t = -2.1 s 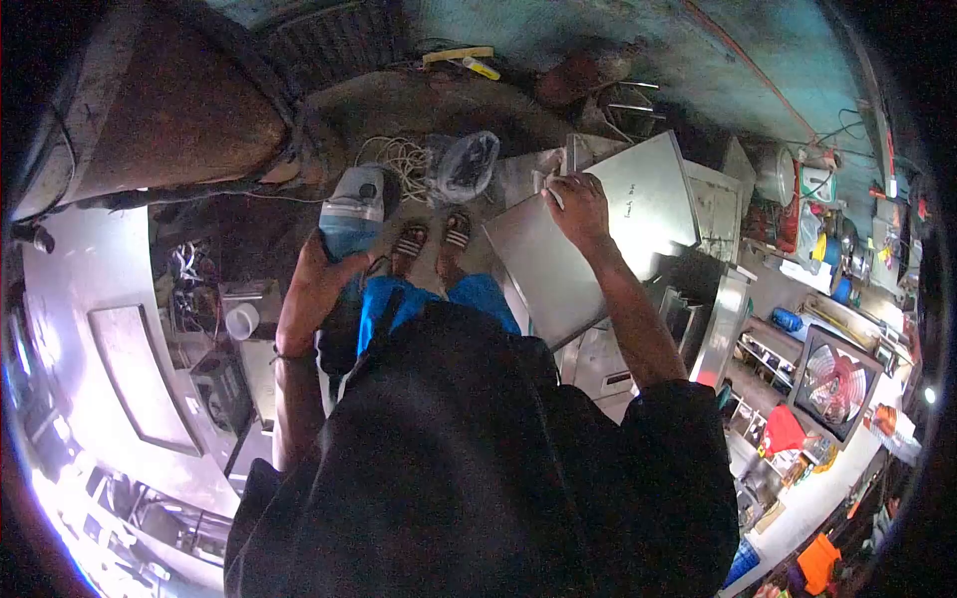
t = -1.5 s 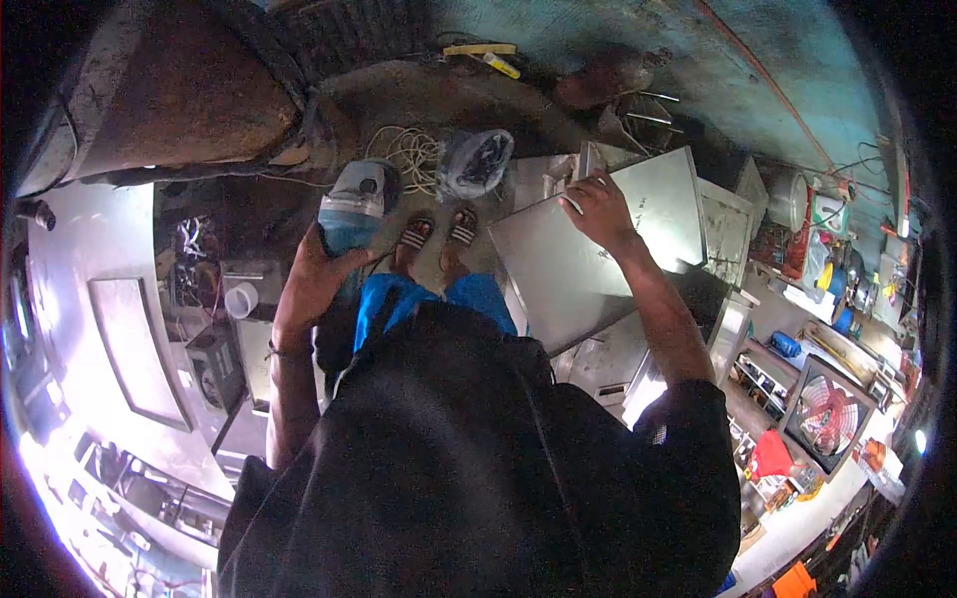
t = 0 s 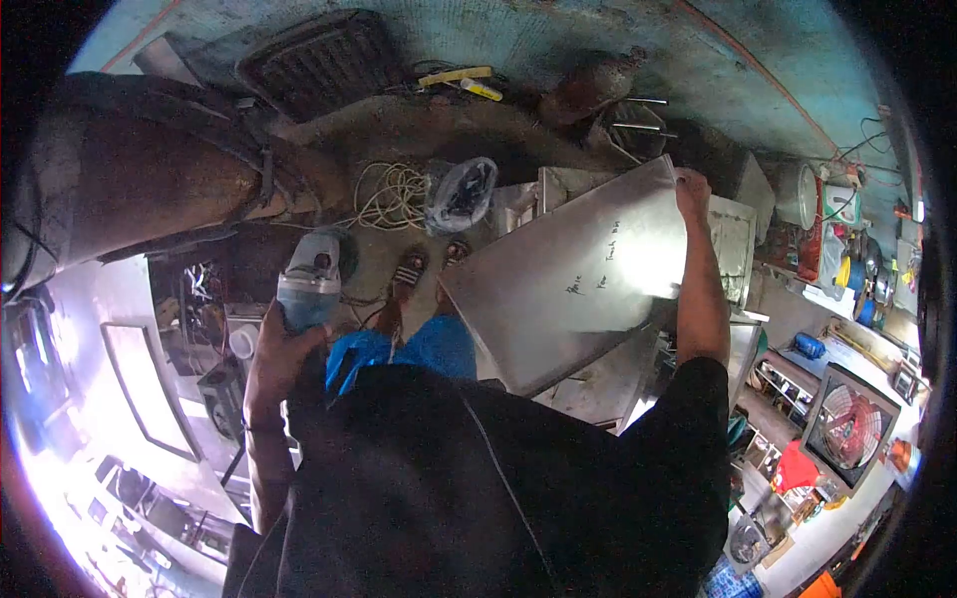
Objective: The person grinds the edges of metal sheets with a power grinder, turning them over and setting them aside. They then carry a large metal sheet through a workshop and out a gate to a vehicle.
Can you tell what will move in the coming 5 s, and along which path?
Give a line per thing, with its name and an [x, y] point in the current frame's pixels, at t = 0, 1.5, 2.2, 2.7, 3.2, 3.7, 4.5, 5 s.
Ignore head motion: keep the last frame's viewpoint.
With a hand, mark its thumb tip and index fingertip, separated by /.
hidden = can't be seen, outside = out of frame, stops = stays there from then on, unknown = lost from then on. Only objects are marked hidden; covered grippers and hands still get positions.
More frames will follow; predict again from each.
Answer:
blue and silver angle grinder: [308, 308] [319, 296] [318, 297] [320, 296] [319, 295] [319, 291] [296, 297] [285, 292]
steel sheet with black handwriting: [565, 280] [566, 275] [568, 274] [567, 273] [565, 273] [570, 269] [577, 262] [603, 257]
left hand: [321, 328]/[302, 300] [337, 318]/[317, 284] [333, 317]/[315, 287] [337, 316]/[314, 285] [334, 315]/[315, 286] [336, 316]/[315, 281] [315, 320]/[293, 289] [298, 315]/[283, 273]
right hand: [677, 179]/[677, 170] [688, 218]/[690, 214] [698, 232]/[697, 233] [700, 241]/[700, 243] [700, 246]/[704, 249] [687, 260]/[696, 275] [666, 290]/[672, 297] [728, 282]/[710, 286]

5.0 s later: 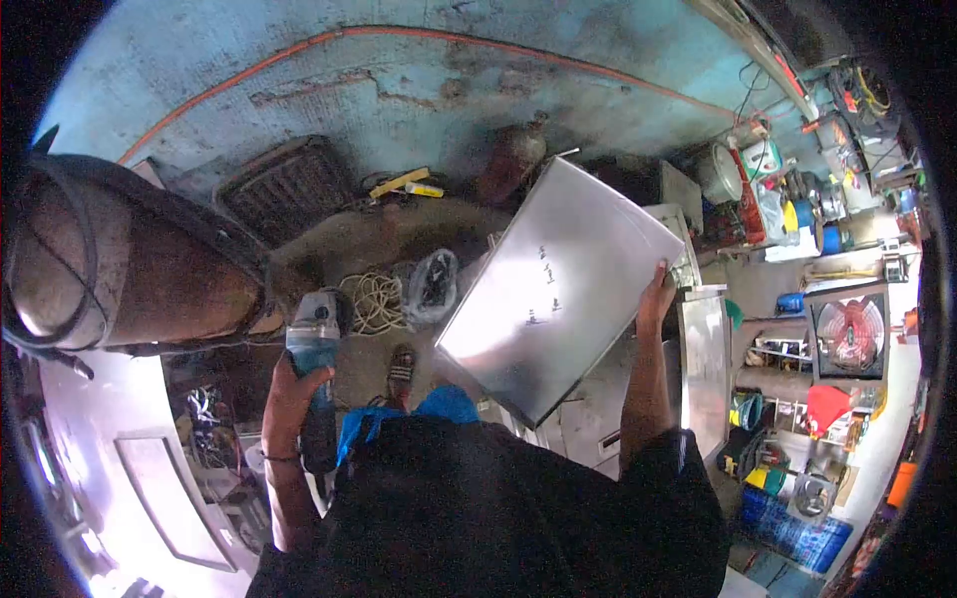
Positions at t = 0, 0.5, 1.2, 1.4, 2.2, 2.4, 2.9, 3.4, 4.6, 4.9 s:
blue and silver angle grinder: [313, 357] [281, 364] [307, 368] [327, 384] [364, 455] [332, 487] [313, 445] [323, 431] [341, 411] [352, 418]
steel sheet with black handwriting: [556, 287] [551, 272] [675, 319] [699, 339] [623, 374] [608, 363] [582, 381] [581, 395] [584, 366] [590, 366]
left hand: [328, 371]/[307, 345] [295, 384]/[275, 351] [324, 388]/[299, 351] [347, 403]/[315, 362] [384, 486]/[354, 424] [369, 519]/[340, 441] [347, 482]/[325, 401] [353, 468]/[340, 391] [373, 446]/[352, 372] [382, 456]/[364, 385]
right hand: [660, 261]/[651, 274] [725, 322]/[714, 303] [766, 414]/[745, 411] [759, 443]/[745, 426] [656, 441]/[673, 437] [635, 447]/[651, 446] [611, 463]/[625, 460] [611, 472]/[621, 468] [618, 452]/[630, 449] [617, 451]/[630, 448]

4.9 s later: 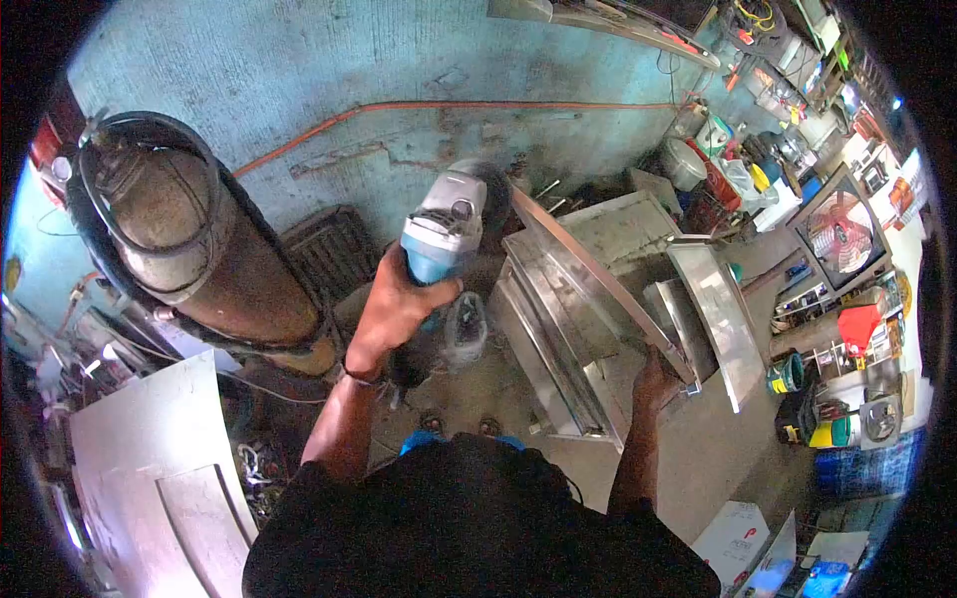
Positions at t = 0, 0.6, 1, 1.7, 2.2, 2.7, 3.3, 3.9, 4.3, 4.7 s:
blue and silver angle grinder: [434, 265] [464, 281] [477, 288] [507, 326] [541, 348] [565, 370] [595, 402] [544, 369] [378, 340] [335, 331]
steel sheet with black handwriting: [601, 283] [597, 281] [602, 281] [596, 285] [599, 271] [598, 269] [596, 271] [609, 265] [663, 265] [653, 290]
left hand: [458, 284]/[440, 246] [488, 309]/[470, 253] [502, 321]/[485, 264] [535, 356]/[518, 293] [555, 381]/[532, 311] [576, 411]/[555, 332] [595, 436]/[584, 358] [566, 410]/[550, 341] [403, 348]/[374, 310] [337, 338]/[330, 320]
right hand: [653, 347]/[663, 343] [649, 340]/[656, 338] [653, 337]/[651, 328] [644, 340]/[661, 330] [650, 330]/[655, 322] [650, 328]/[652, 322] [652, 339]/[660, 327] [649, 320]/[656, 314] [720, 295]/[715, 295] [712, 359]/[705, 352]

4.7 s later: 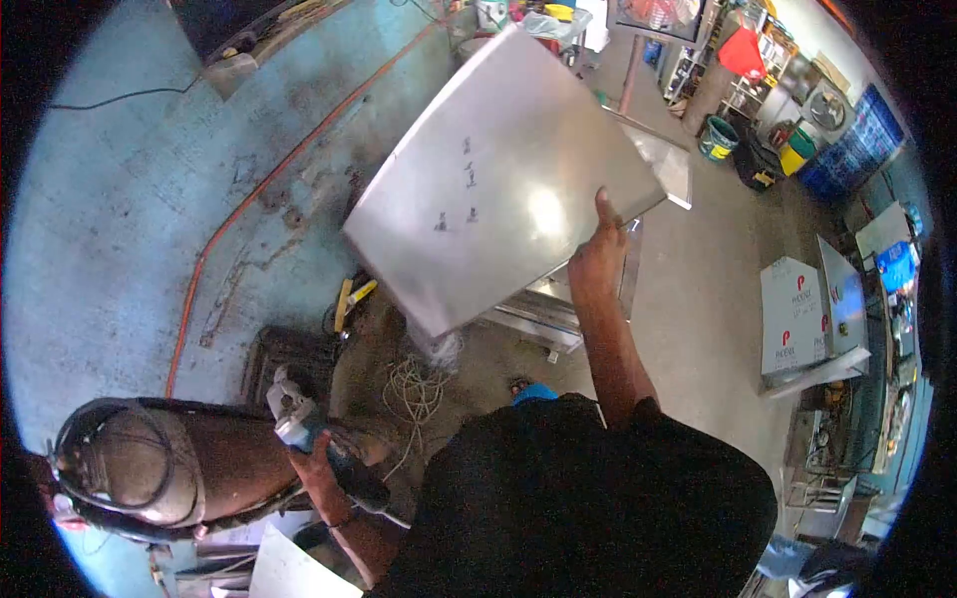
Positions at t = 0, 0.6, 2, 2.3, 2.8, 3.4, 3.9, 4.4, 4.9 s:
blue and silver angle grinder: [314, 437] [293, 430] [387, 335] [434, 317] [430, 312] [417, 327] [396, 333] [386, 274] [379, 217]
steel sheet with black handwriting: [501, 187] [504, 328] [551, 290] [562, 288] [562, 287] [559, 287] [552, 288] [560, 286] [560, 286]
left hand: [318, 441]/[305, 432] [287, 417]/[270, 415] [396, 327]/[378, 319] [443, 307]/[426, 307] [438, 301]/[415, 295] [430, 307]/[404, 303] [401, 348]/[378, 328] [499, 256]/[479, 245] [384, 221]/[378, 222]
right hand: [604, 195]/[598, 193] [588, 348]/[576, 349] [626, 354]/[631, 356] [645, 346]/[654, 340] [654, 332]/[656, 330] [656, 309]/[657, 309] [649, 311]/[657, 314] [602, 276]/[613, 273] [385, 256]/[384, 273]

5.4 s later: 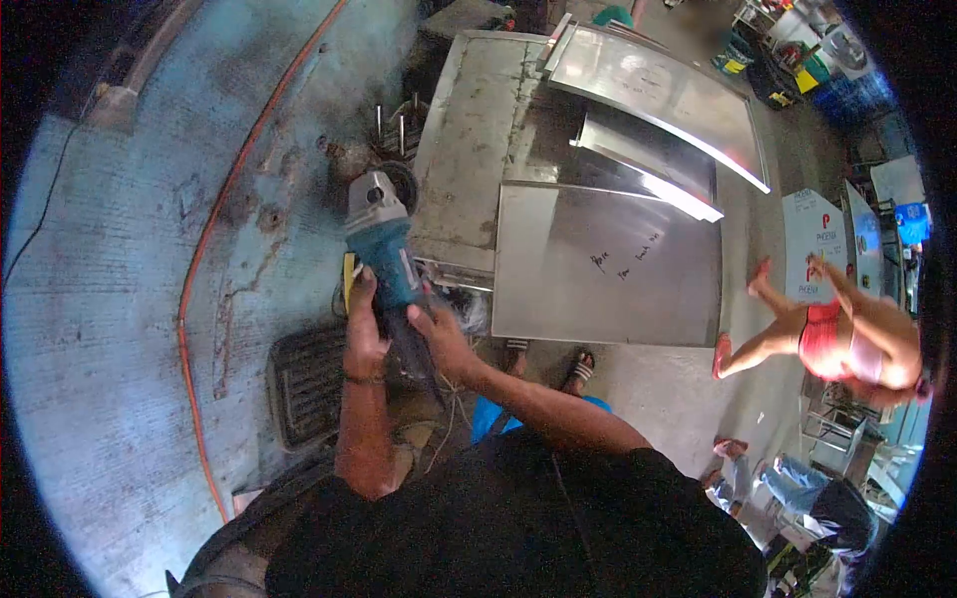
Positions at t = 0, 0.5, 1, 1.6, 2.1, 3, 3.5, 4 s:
blue and silver angle grinder: [387, 266] [436, 156] [476, 134] hidden hidden hidden hidden hidden
left hand: [377, 272]/[399, 258] [461, 178]/[426, 171] [486, 162]/[453, 136] [518, 132]/[504, 118] [730, 266]/[734, 242] [789, 515]/[791, 512] [746, 531]/[749, 524] outside
right hand: [409, 309]/[408, 307] [603, 289]/[589, 293] [671, 421]/[656, 423] [651, 496]/[638, 498] [649, 526]/[638, 526] [696, 594]/[691, 592] outside [622, 597]/[619, 593]

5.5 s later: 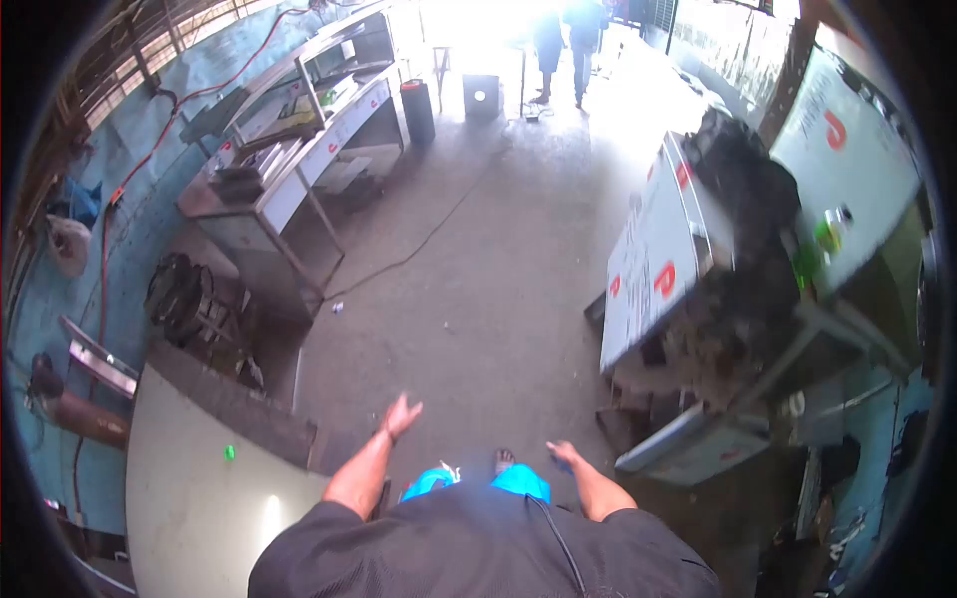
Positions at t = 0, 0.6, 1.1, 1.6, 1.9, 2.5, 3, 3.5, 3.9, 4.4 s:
left hand: [421, 409]/[405, 398] [418, 235]/[408, 242] [461, 173]/[452, 181] [504, 105]/[501, 107] [539, 68]/[536, 70] [544, 87]/[543, 90] [557, 75]/[557, 78] [560, 58]/[561, 61] [558, 51]/[558, 53] [559, 37]/[558, 39]
right hand: [542, 444]/[548, 449] [562, 292]/[559, 302] [570, 167]/[571, 175] [582, 131]/[583, 136] [594, 134]/[594, 137] [595, 66]/[595, 69] [595, 44]/[595, 47] [561, 35]/[562, 38] [595, 55]/[596, 58] [563, 34]/[563, 37]

